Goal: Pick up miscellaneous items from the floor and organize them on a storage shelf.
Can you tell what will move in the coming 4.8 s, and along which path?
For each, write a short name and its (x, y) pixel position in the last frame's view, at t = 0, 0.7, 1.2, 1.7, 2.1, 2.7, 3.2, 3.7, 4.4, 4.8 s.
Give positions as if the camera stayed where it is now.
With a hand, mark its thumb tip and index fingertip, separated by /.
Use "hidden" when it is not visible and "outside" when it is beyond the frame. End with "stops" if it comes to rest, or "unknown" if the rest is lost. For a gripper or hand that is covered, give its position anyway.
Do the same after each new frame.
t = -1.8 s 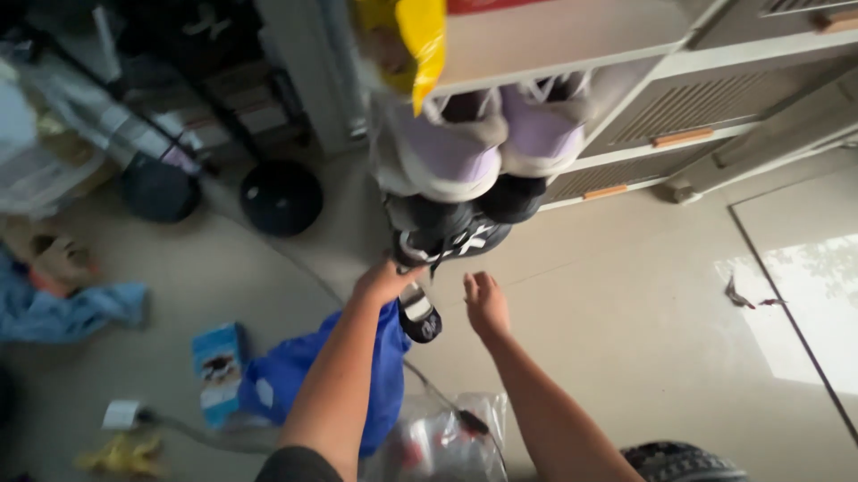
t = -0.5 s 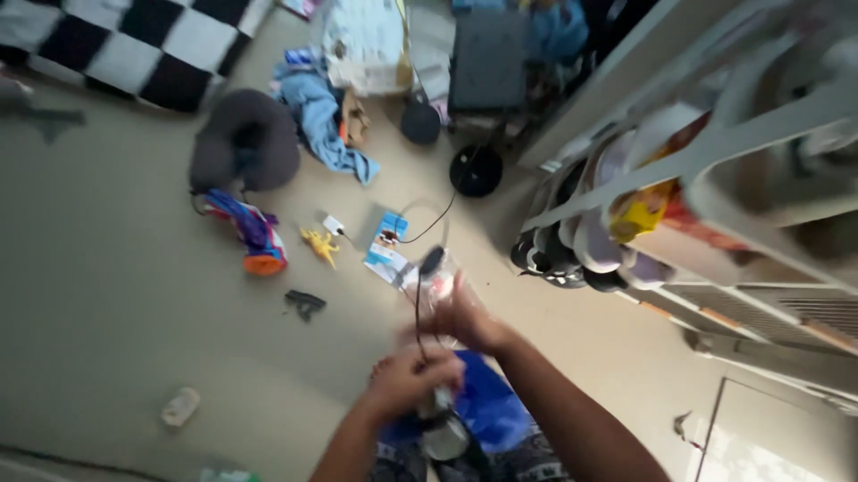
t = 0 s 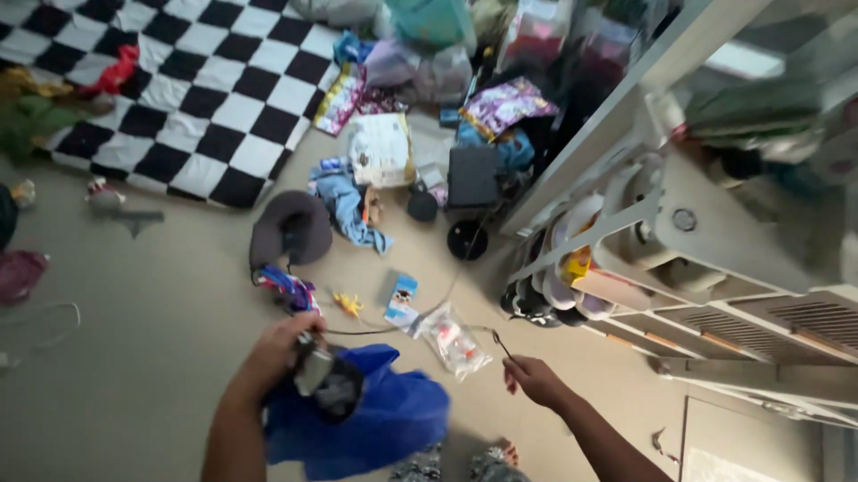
small black sandal with pale strap: (326, 379) (469, 368) (485, 338) (449, 302) (498, 244) (441, 204) (455, 120) (434, 135) hidden hidden
blue fabric bag: (375, 415) (404, 391) (505, 323) (381, 328) (445, 212) (402, 247) (387, 190) (393, 178) stops
black cable with white plug: (422, 328) (469, 307) (588, 216) (511, 179) (573, 90) (395, 128) (375, 101) (386, 124) (398, 136) (401, 144)
left hand: (307, 319)/(323, 332) (457, 306)/(466, 295) (498, 275)/(498, 284) (448, 251)/(445, 247) (524, 189)/(519, 200) (411, 167)/(413, 186) (390, 151)/(398, 163) (399, 156)/(404, 164) (402, 160)/(405, 166) (401, 166)/(403, 172)
right hand: (505, 360)/(508, 380) (474, 290)/(460, 289) (632, 128)/(573, 162) (776, 43)/(681, 72) (605, 117)/(572, 134) (436, 188)/(429, 185) (455, 130)/(457, 94) (438, 139)/(426, 118) (480, 180)/(490, 174) (479, 178)/(485, 175)

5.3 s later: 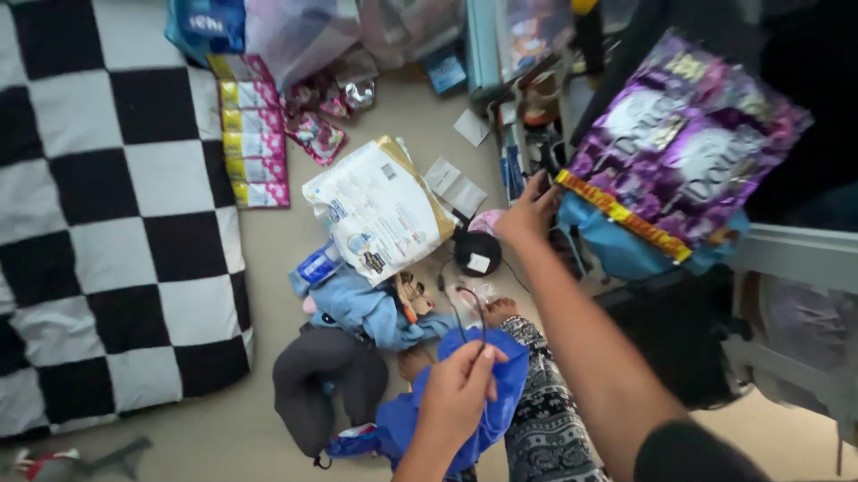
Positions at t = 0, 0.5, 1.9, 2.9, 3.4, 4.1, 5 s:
blue fabric bag: (483, 402) (411, 451) outside outside hidden outside outside
black cable with white plug: (476, 311) (542, 392) outside hidden hidden hidden hidden
left hand: (490, 352)/(501, 364) (528, 435)/(520, 452) outside outside unknown
right hand: (499, 212)/(545, 171) (543, 421)/(549, 418) unknown

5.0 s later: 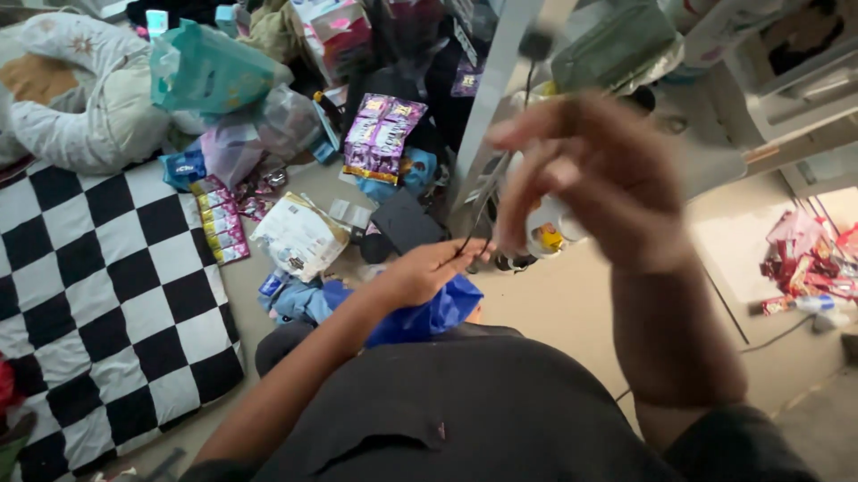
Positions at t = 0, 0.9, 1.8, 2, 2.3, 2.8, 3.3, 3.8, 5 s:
blue fabric bag: (429, 315) (439, 304) (388, 320) (397, 317) (401, 311) (379, 319) (393, 358) (411, 335) (384, 299)
black cable with white plug: (489, 201) (634, 251) (429, 254) (431, 250) (436, 260) (418, 261) (410, 251) (418, 240) (426, 255)
black light panel on round-base stand: (408, 222) (408, 222) (408, 222) (408, 222) (408, 222) (408, 222) (408, 222) (408, 222) (430, 219)
left hand: (469, 258)/(489, 249) (458, 268)/(455, 273) (402, 257)/(410, 269) (414, 250)/(424, 264) (400, 242)/(423, 242) (334, 262)/(341, 260) (370, 283)/(380, 289) (398, 259)/(408, 264) (402, 236)/(398, 242)

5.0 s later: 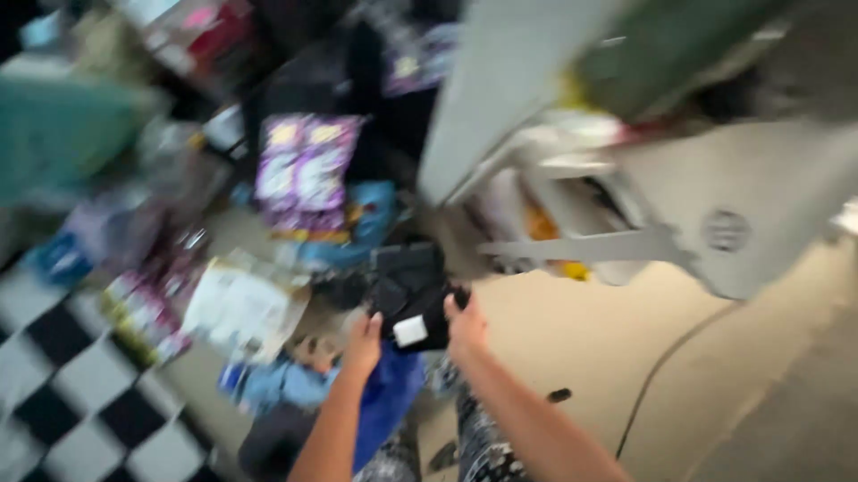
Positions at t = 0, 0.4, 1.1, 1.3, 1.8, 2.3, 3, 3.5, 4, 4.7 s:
blue fabric bag: (385, 395) (380, 293) (393, 267) (402, 281) (449, 331) (435, 271) (446, 278) (445, 275) (432, 299) (432, 294)
black cable with white plug: (416, 325) (463, 273) (466, 250) (471, 249) (450, 277) (461, 266) (468, 268) (460, 277) (464, 285) (445, 298)
black light panel on round-base stand: (410, 292) (503, 242) (509, 230) (505, 231) (490, 236) (504, 217) (509, 219) (501, 223) (491, 229) (479, 234)
left hand: (379, 312)/(375, 314) (467, 231)/(457, 227) (481, 212)/(468, 201) (469, 231)/(448, 224) (442, 242)/(441, 228) (458, 200)/(456, 189) (463, 206)/(453, 198) (464, 205)/(449, 197) (446, 221)/(440, 211) (436, 236)/(428, 216)
right hand: (448, 294)/(459, 279) (527, 268)/(528, 263) (532, 248)/(532, 240) (535, 250)/(536, 242) (514, 268)/(516, 262) (520, 253)/(523, 243) (529, 246)/(533, 241) (525, 240)/(526, 253) (524, 261)/(538, 264) (487, 292)/(483, 259)

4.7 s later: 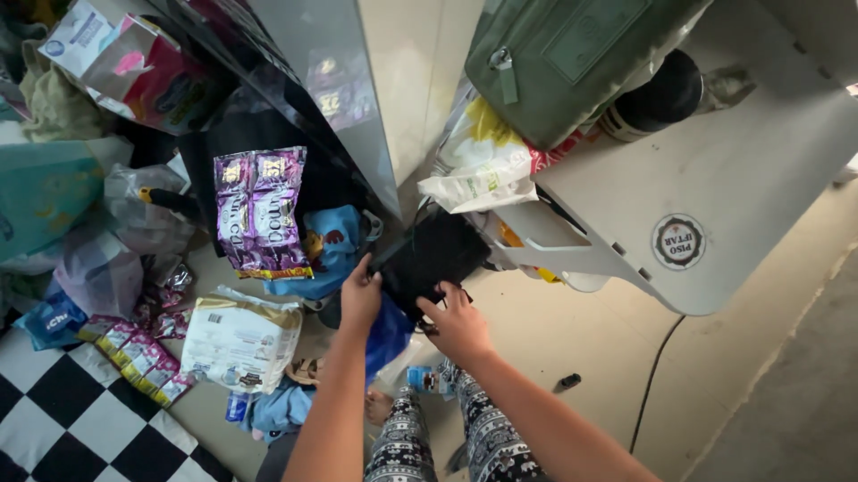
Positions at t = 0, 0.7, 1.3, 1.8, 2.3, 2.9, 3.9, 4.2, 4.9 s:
blue fabric bag: (385, 335) (392, 312) (396, 349) (388, 349) (367, 459) outside outside outside outside
black cable with white plug: (424, 321) (443, 292) (439, 286) (446, 301) (446, 301) hidden hidden hidden hidden
black light panel on round-base stand: (432, 261) (428, 254) (432, 254) (411, 273) (411, 273) (411, 273) (411, 273) hidden hidden
left hand: (381, 274)/(371, 254) (393, 239)/(384, 230) (394, 274)/(390, 260) (389, 285)/(371, 257) (300, 427)/(311, 421) outside outside outside outside
right hand: (430, 331)/(420, 298) (457, 268)/(454, 267) (430, 265)/(439, 251) (441, 310)/(470, 261) (372, 473)/(362, 407) outside outside outside/(312, 477) outside/(328, 476)

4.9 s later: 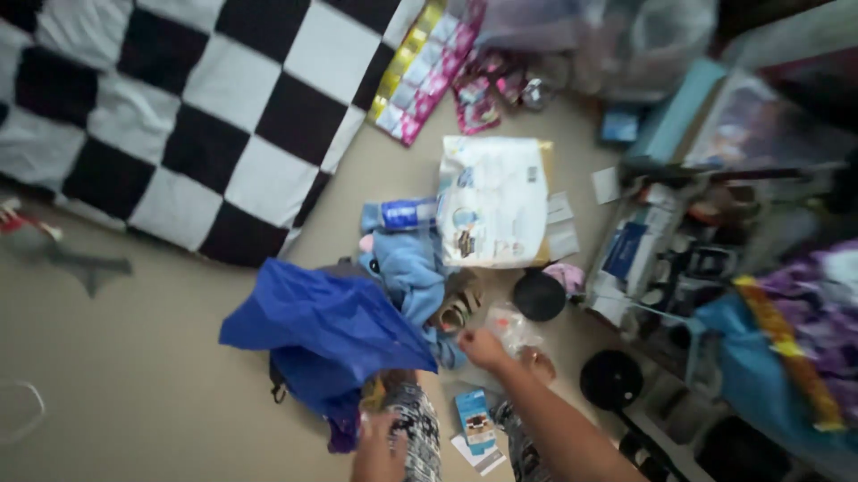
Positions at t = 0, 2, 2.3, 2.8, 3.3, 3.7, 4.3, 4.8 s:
small tan sandals: (459, 305) (396, 49) outside (587, 80) (611, 202) (438, 276) (709, 158) (821, 326)
right hand: (458, 340)/(461, 341) (403, 16)/outside outside (430, 132)/(425, 94) (484, 149)/(500, 154) (327, 110)/(291, 131) (792, 188)/(798, 192) (809, 324)/(806, 363)

